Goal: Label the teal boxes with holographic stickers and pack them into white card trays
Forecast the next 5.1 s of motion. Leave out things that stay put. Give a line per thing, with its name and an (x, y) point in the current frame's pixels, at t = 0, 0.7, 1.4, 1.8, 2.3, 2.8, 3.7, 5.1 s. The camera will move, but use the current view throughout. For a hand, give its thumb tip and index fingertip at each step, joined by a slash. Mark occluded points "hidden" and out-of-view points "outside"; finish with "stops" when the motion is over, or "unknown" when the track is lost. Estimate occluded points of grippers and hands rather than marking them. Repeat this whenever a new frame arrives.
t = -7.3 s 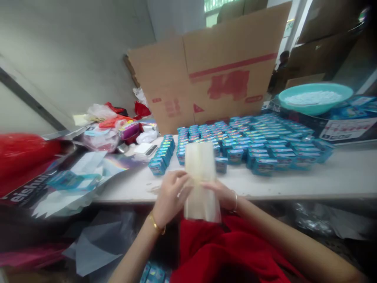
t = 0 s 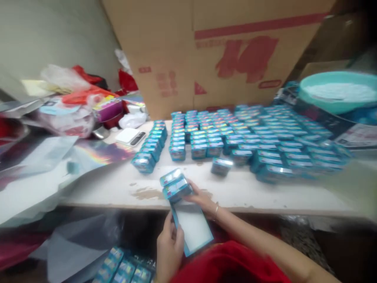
teal-edged white card tray with boxes: (188, 216) (244, 201) (232, 189) (225, 188) (225, 187) (221, 175) stops
pair of teal boxes: (221, 166) (222, 160) (215, 151) (222, 179) (228, 176) (224, 173) stops
pair of teal boxes: (240, 157) (240, 157) (240, 157) (240, 157) (240, 157) (281, 163) (226, 194) (218, 189)
left hand: (181, 227)/(174, 212) (221, 163)/(223, 155) (218, 156)/(219, 142) (235, 185)/(227, 159) (242, 178)/(248, 157) (279, 171)/(282, 155) (228, 202)/(236, 179) unknown
right hand: (184, 199)/(183, 180) (250, 190)/(250, 177) (239, 192)/(243, 176) (238, 186)/(235, 172) (241, 186)/(236, 176) (277, 189)/(275, 186) (237, 207)/(238, 186) (361, 176)/(367, 176)

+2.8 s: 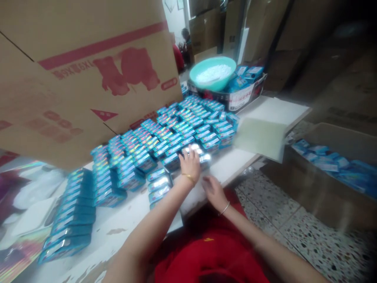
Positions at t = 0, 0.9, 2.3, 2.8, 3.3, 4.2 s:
pair of teal boxes: (199, 156) (167, 219) (165, 214) stops
clear plastic bag: hidden hidden hidden hidden (251, 134) (205, 184)
left hand: (201, 164)/(197, 149) (162, 237)/(156, 210) unknown
right hand: (204, 183)/(203, 180) (183, 224)/(176, 202) (244, 136)/(247, 133) (248, 140)/(249, 138) (255, 128)/(257, 133) (216, 179)/(210, 178)

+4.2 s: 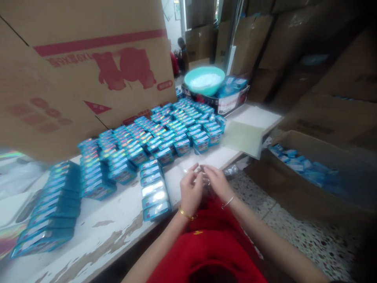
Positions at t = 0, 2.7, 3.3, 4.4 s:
teal-edged white card tray with boxes: (155, 193) outside (137, 259) (142, 232)
pair of teal boxes: (154, 193) outside (138, 251) (141, 225)
pair of teal boxes: (157, 211) outside outside (140, 263)
clear plastic bag: (194, 171) (147, 201) (144, 193) (141, 188)
left hand: (203, 173)/(204, 181) outside/(89, 277) (126, 246)/(132, 235) (127, 206)/(127, 197)
right hand: (204, 167)/(200, 167) (152, 214)/(143, 212) (148, 203)/(142, 203) (155, 187)/(154, 187)

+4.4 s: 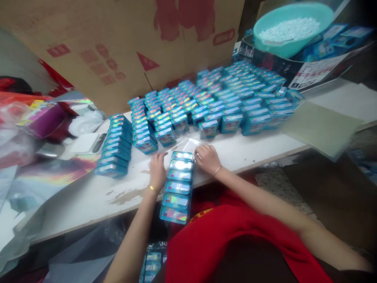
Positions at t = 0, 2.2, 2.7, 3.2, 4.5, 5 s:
teal-edged white card tray with boxes: (178, 187) hidden hidden (168, 180) (181, 188) (176, 179)
pair of teal boxes: (178, 182) hidden hidden (167, 179) (181, 185) (175, 175)
pair of teal boxes: (175, 208) hidden hidden (170, 194) (181, 211) (177, 199)
clear plastic bag: (182, 151) hidden hidden (165, 151) (177, 167) (172, 161)

